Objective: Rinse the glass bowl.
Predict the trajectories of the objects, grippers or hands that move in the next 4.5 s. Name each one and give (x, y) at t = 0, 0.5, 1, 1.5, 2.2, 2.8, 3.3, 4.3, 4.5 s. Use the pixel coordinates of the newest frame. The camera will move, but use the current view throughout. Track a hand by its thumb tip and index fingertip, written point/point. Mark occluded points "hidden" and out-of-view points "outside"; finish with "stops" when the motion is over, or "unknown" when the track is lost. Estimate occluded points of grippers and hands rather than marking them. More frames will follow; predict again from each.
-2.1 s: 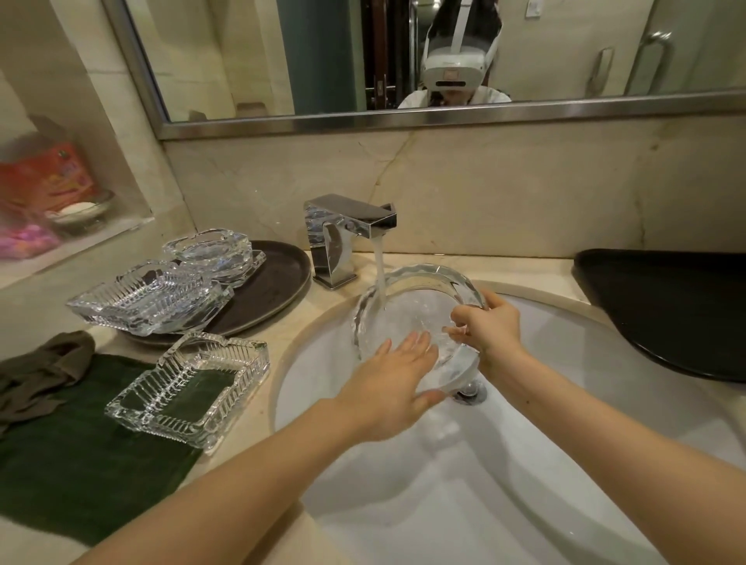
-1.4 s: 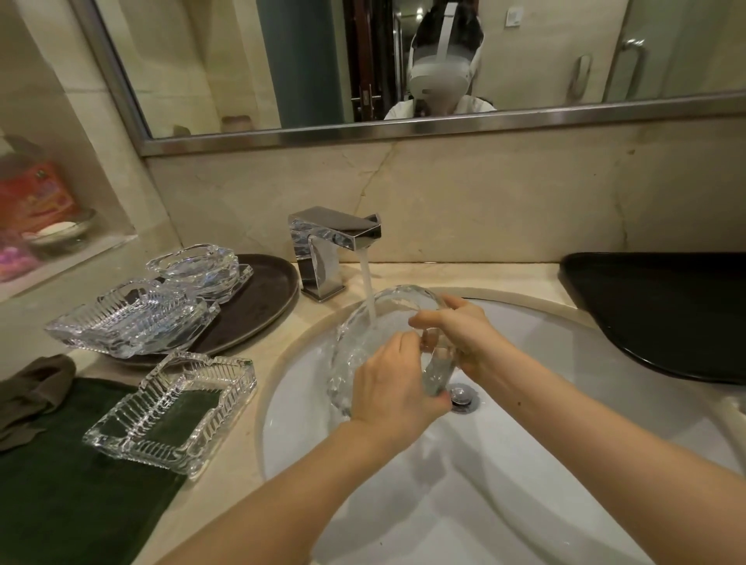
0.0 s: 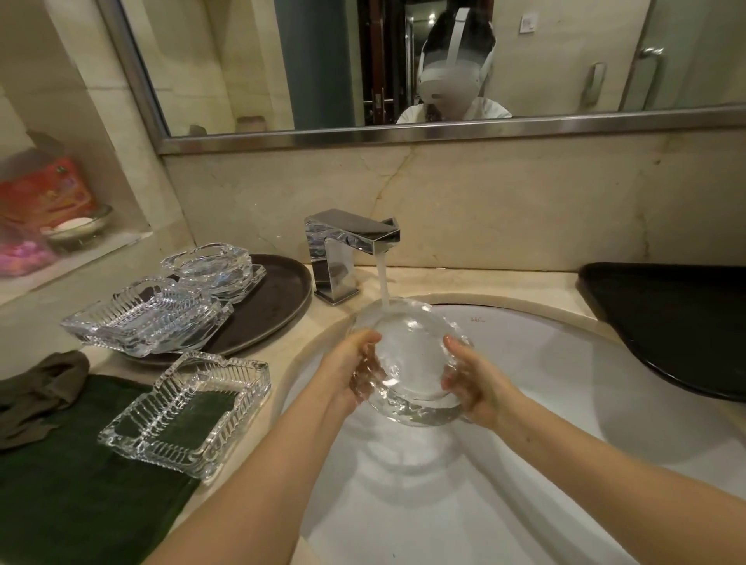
round clear glass bowl: (413, 362) (417, 358) (427, 353) (429, 351) (426, 354) (417, 355) (411, 355) (398, 384) (395, 387)
left hand: (385, 340)/(378, 348) (437, 359)/(355, 325) (374, 317)/(373, 333) (358, 313)/(390, 328) (359, 320)/(388, 369) (345, 312)/(378, 341) (342, 306)/(366, 348) (397, 311)/(382, 322) (396, 316)/(373, 333)
right hand: (439, 341)/(441, 350) (437, 322)/(443, 321) (457, 313)/(460, 316) (466, 298)/(457, 317) (463, 297)/(457, 313) (474, 289)/(441, 319) (468, 290)/(430, 309) (390, 334)/(386, 328) (388, 334)/(374, 329)

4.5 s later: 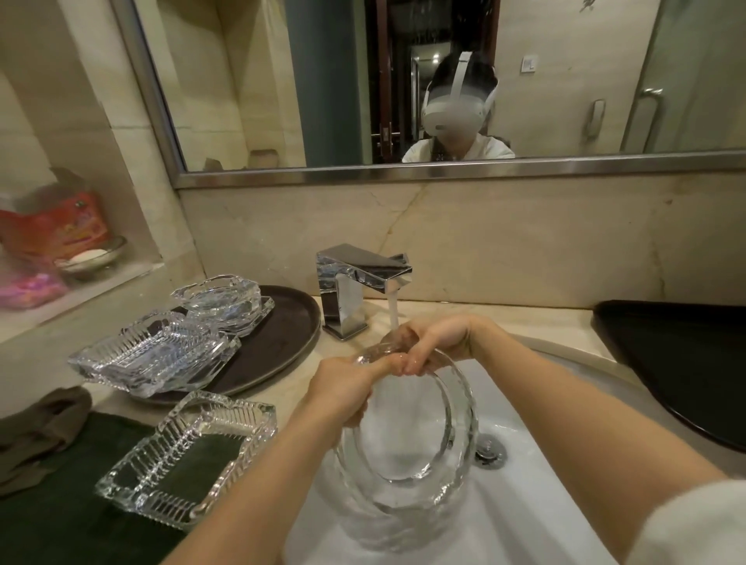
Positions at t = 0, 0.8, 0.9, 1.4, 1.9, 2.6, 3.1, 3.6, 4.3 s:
round clear glass bowl: (407, 433) (384, 436) (384, 438) (385, 433) (382, 417) (395, 401) (418, 422) (430, 437) (198, 401)
left hand: (407, 356)/(383, 374) (387, 369)/(364, 371) (386, 369)/(362, 373) (394, 368)/(370, 372) (392, 367)/(368, 379) (359, 346)/(358, 367) (359, 373)/(367, 403) (381, 424)/(393, 416) (157, 402)/(156, 382)
right hand: (399, 376)/(385, 370) (355, 337)/(372, 365) (351, 332)/(368, 357) (359, 338)/(366, 348) (386, 323)/(384, 348) (436, 333)/(428, 382) (431, 412)/(450, 393) (473, 485)/(475, 433) (297, 349)/(295, 330)

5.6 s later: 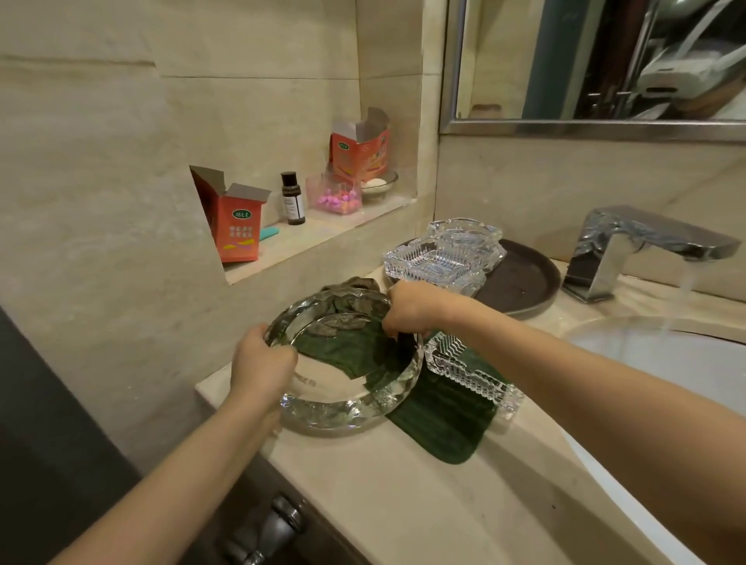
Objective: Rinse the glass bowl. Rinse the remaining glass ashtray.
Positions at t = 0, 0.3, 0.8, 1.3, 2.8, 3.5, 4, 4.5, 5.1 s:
square ribbed glass ashtray: (431, 266) (431, 266) (430, 268) (463, 236) (663, 368) (672, 378) (652, 371) (649, 369) (668, 390)
left hand: (287, 359)/(296, 337) (329, 302)/(313, 263) (412, 242)/(392, 255) (438, 221)/(431, 234) (636, 316)/(647, 348) (651, 341)/(650, 364) (622, 359)/(630, 349) (649, 370)/(631, 358) (658, 376)/(673, 380)
right hand: (384, 322)/(388, 322) (393, 285)/(399, 272) (460, 246)/(472, 261) (506, 224)/(506, 222) (720, 383)/(721, 341) (656, 412)/(633, 370) (670, 426)/(678, 412) (680, 440)/(694, 411) (683, 378)/(700, 402)

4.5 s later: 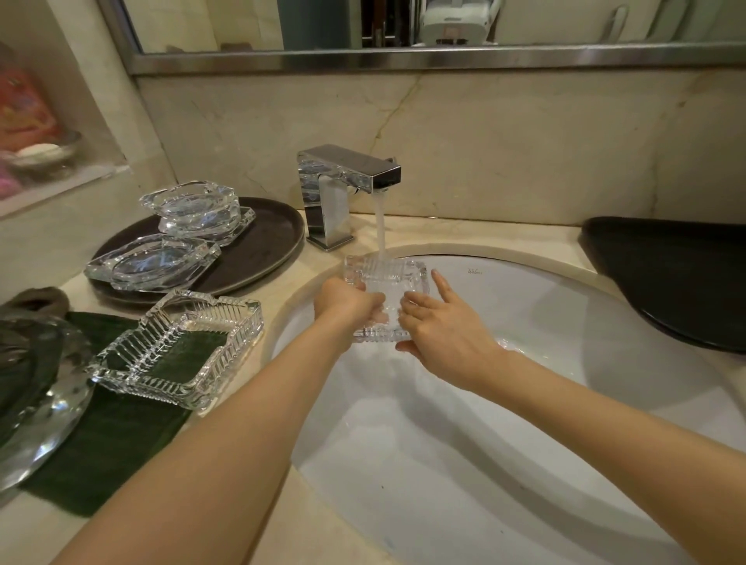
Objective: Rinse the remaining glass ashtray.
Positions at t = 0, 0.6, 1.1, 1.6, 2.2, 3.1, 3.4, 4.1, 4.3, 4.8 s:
square ribbed glass ashtray: (386, 298) (390, 315) (399, 292) (391, 296) (412, 291) (415, 286) (428, 284) (416, 293) stops
left hand: (382, 300)/(370, 293) (378, 306)/(394, 305) (379, 250)/(385, 284) (353, 255)/(366, 284) (417, 286)/(400, 277) (394, 264)/(395, 259) (407, 271)/(415, 274) (393, 267)/(405, 281) (400, 278)/(412, 277) (403, 289)/(407, 278)
right hand: (409, 353)/(416, 325) (390, 303)/(402, 320) (419, 255)/(407, 274) (413, 258)/(397, 278) (436, 261)/(437, 245) (441, 257)/(414, 264) (444, 257)/(421, 261) (429, 268)/(415, 287) (444, 267)/(429, 284) (440, 273)/(420, 286)

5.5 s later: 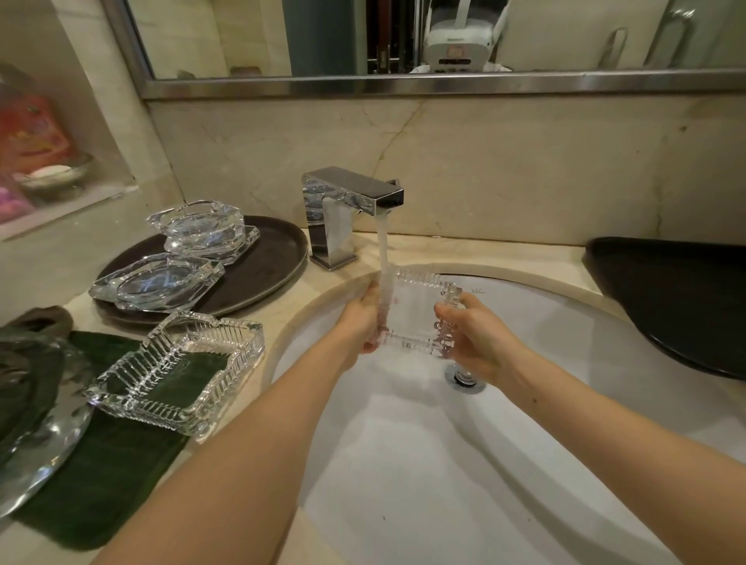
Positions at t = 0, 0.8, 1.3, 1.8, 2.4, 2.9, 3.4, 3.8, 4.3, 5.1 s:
square ribbed glass ashtray: (416, 312) (412, 327) (407, 330) (414, 320) (407, 327) (399, 328) (397, 326) (409, 311) (403, 319) (397, 308)
left hand: (377, 281)/(396, 302) (406, 275)/(406, 301) (389, 294)/(406, 295) (389, 286)/(397, 295) (372, 285)/(392, 316) (379, 295)/(389, 320) (396, 288)/(403, 310) (395, 317)/(402, 318) (384, 293)/(394, 317) (369, 291)/(376, 293)
right hand: (431, 307)/(431, 296) (416, 311)/(415, 313) (428, 312)/(409, 320) (424, 310)/(417, 307) (433, 291)/(412, 303) (414, 310)/(398, 310) (397, 341)/(403, 326) (417, 367)/(389, 337) (388, 357)/(367, 320) (389, 357)/(355, 330)

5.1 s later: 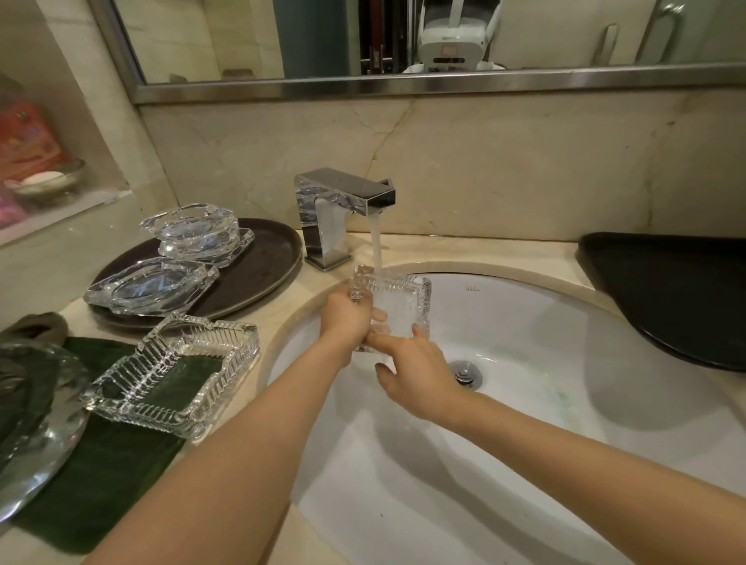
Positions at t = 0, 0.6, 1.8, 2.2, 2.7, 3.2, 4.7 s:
square ribbed glass ashtray: (392, 308) (384, 334) (394, 315) (390, 316) (406, 319) (393, 318) (388, 326)
left hand: (364, 291)/(371, 293) (366, 325)/(378, 324) (380, 282)/(387, 301) (396, 273)/(378, 294) (416, 276)/(412, 295) (395, 259)/(393, 288) (394, 272)/(393, 272)
right hand: (385, 356)/(350, 330) (398, 310)/(423, 331) (422, 298)/(402, 303) (410, 300)/(383, 299) (403, 300)/(395, 299) (396, 297)/(389, 296) (376, 328)/(364, 283)

